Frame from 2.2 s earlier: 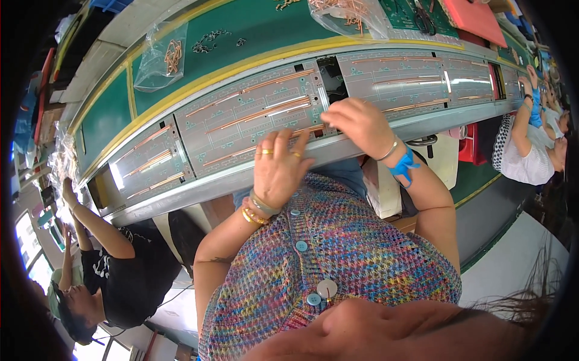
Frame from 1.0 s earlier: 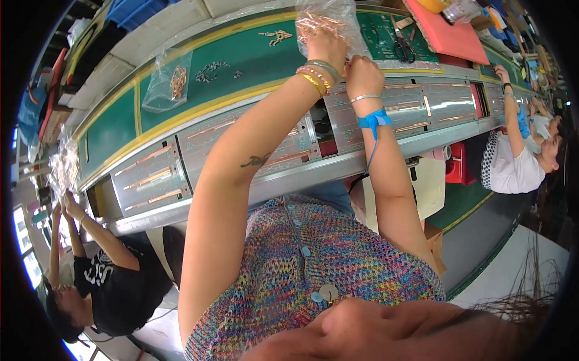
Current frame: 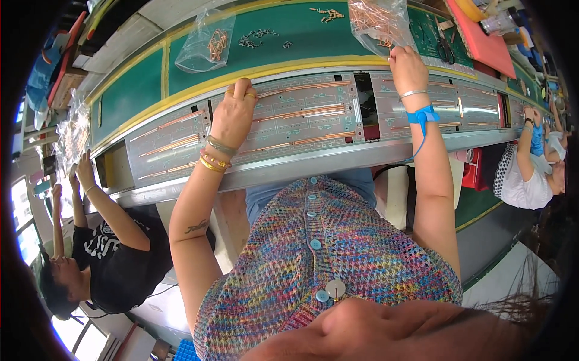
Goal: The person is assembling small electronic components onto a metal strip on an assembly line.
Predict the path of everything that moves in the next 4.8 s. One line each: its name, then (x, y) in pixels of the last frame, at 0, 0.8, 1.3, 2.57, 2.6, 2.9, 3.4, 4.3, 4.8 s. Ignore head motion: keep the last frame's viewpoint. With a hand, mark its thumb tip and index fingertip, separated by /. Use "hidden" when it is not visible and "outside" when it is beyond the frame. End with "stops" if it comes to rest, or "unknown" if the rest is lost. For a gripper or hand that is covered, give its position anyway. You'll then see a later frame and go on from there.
gray metal circuit panel: (283, 116) (283, 116) (283, 116) (283, 116) (283, 116) (283, 116) (293, 113) (355, 107) (355, 107)
thin copper strip: (391, 51) (421, 57) (335, 118) (278, 145) (277, 145) (279, 146) (294, 143) hidden hidden
thin copper strip: hidden hidden hidden hidden hidden hidden hidden (392, 90) (367, 114)
left hand: (254, 101)/(252, 96) (246, 120)/(253, 94) (250, 114)/(255, 91) (267, 168)/(259, 145) (270, 168)/(261, 144) (285, 176)/(277, 147) (288, 178)/(285, 148) (373, 35)/(370, 30) (361, 50)/(360, 47)
right hand: (391, 59)/(396, 58) (423, 60)/(427, 60) (341, 120)/(344, 117) (298, 155)/(289, 146) (298, 155)/(289, 145) (324, 145)/(312, 135) (392, 96)/(393, 91) (400, 103)/(407, 106) (370, 121)/(377, 124)

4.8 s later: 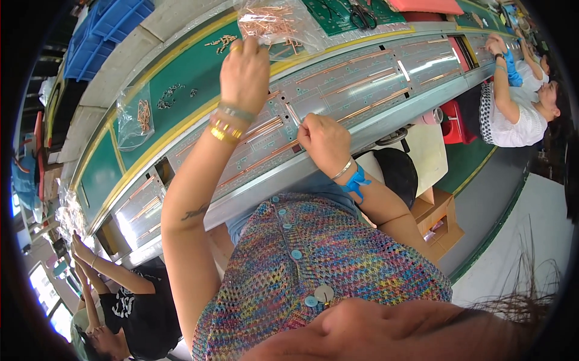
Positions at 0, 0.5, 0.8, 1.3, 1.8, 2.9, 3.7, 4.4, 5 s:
thin copper strip: (296, 122) (291, 137) (321, 118) (324, 115) (305, 114) (291, 113) (300, 130) (294, 115) (295, 116)
thin copper strip: hidden (278, 134) (297, 122) (300, 120) (295, 117) hidden hidden hidden hidden
thin copper strip: hidden hidden hidden hidden (255, 21) (267, 124) hidden hidden hidden
left hand: (264, 63)/(262, 60) (278, 138)/(278, 132) (297, 129)/(299, 124) (298, 131)/(298, 125) (276, 46)/(266, 42) (255, 128)/(254, 127) (278, 138)/(282, 125) (283, 129)/(292, 105) (285, 138)/(293, 115)
right hand: (303, 127)/(310, 128) (309, 145)/(308, 139) (335, 131)/(336, 127) (336, 131)/(336, 123) (318, 130)/(316, 120) (303, 128)/(298, 116) (312, 147)/(309, 139) (307, 128)/(301, 117) (325, 129)/(323, 122)

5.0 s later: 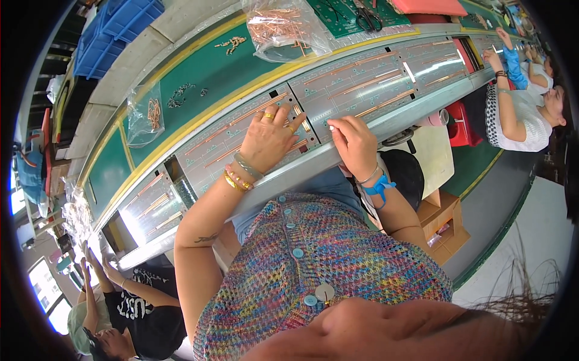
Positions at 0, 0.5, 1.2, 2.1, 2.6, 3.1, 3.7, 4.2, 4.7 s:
small copper clip: hidden (241, 42) (259, 108) (293, 127) (295, 129) (302, 128) hidden hidden hidden
tiny black component: hidden hidden hidden hidden hidden hidden (204, 87) (202, 89) (243, 109)
left hand: (295, 139)/(304, 116) (232, 50)/(230, 50) (249, 111)/(251, 105) (291, 135)/(289, 128) (295, 135)/(293, 129) (298, 134)/(302, 127) (201, 91)/(202, 86) (200, 90)/(201, 87) (239, 112)/(240, 106)

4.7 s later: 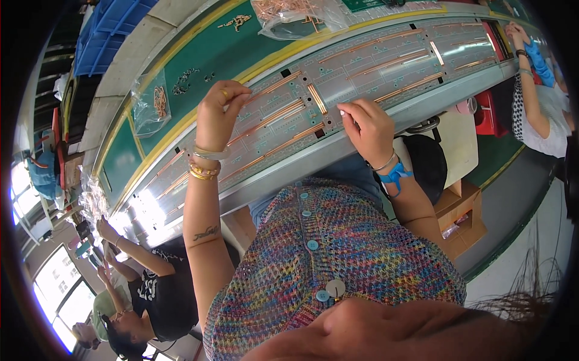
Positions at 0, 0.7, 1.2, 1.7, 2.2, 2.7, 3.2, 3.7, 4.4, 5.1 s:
tiny black component: (250, 93) (289, 86) (294, 85) hidden hidden hidden hidden hidden hidden hidden
tiny black component: hidden hidden hidden hidden (210, 75) (286, 149) (287, 151) (291, 147) hidden hidden
tiny black component: hidden hidden hidden hidden hidden hidden hidden hidden (203, 78) (289, 148)
left hand: (245, 96)/(247, 90) (287, 90)/(287, 85) (292, 91)/(291, 86) (270, 89)/(271, 83) (210, 75)/(208, 72) (284, 156)/(285, 148) (286, 156)/(285, 151) (288, 155)/(291, 149) (201, 80)/(198, 75) (286, 153)/(288, 146)

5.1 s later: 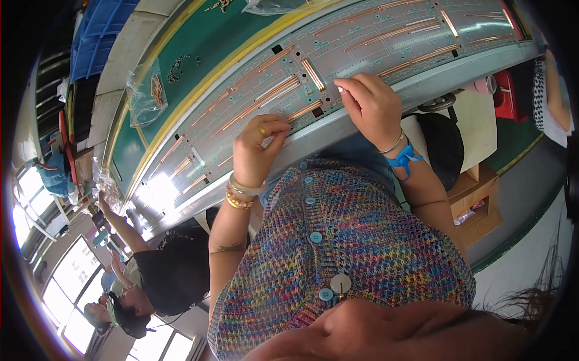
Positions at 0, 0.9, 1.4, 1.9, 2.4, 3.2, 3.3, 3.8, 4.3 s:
gray metal circuit panel: (251, 107) (251, 107) (254, 105) (250, 96) (174, 160) (178, 162) (178, 166) (190, 140) (204, 135)
left hand: (286, 133)/(287, 126) (293, 129)/(296, 124) (261, 162)/(251, 147) (259, 163)/(231, 141) (297, 129)/(282, 101) (208, 172)/(176, 170) (201, 182)/(174, 183) (179, 167)/(166, 177) (195, 165)/(179, 175)
right hand: (346, 92)/(341, 83) (345, 92)/(340, 82) (347, 90)/(343, 83) (276, 149)/(270, 139) (236, 172)/(221, 150) outside outside outside (315, 11)/(321, 5)

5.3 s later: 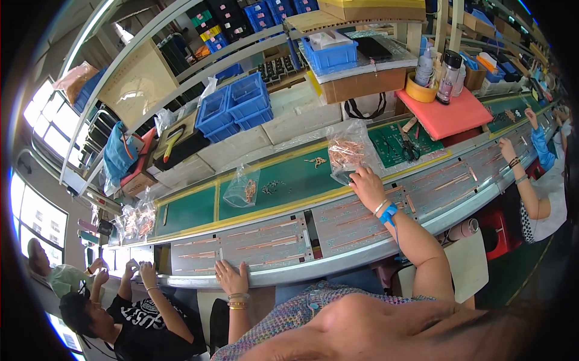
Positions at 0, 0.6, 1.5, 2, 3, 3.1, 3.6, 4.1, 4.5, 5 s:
thin copper strip: hidden hidden (354, 167) (364, 169) (314, 230) (311, 229) (289, 223) stops
thin copper strip: hidden hidden hidden hidden hidden hidden hidden (260, 242) (282, 250) (296, 242)
left hand: (244, 264)/(222, 262) (243, 263)/(222, 261) (251, 258)/(230, 257) (245, 258)/(231, 253) (258, 194)/(255, 190) (260, 193)/(257, 189) (240, 196)/(239, 196) (251, 243)/(251, 239) (270, 254)/(270, 250) (292, 246)/(290, 245)
right hand: (352, 185)/(355, 182) (352, 184)/(354, 181) (360, 167)/(361, 165) (370, 175)/(371, 173) (330, 234)/(328, 230) (327, 234)/(324, 230) (307, 227)/(302, 224) (318, 229)/(305, 221) (360, 180)/(364, 178) (361, 177)/(362, 176)

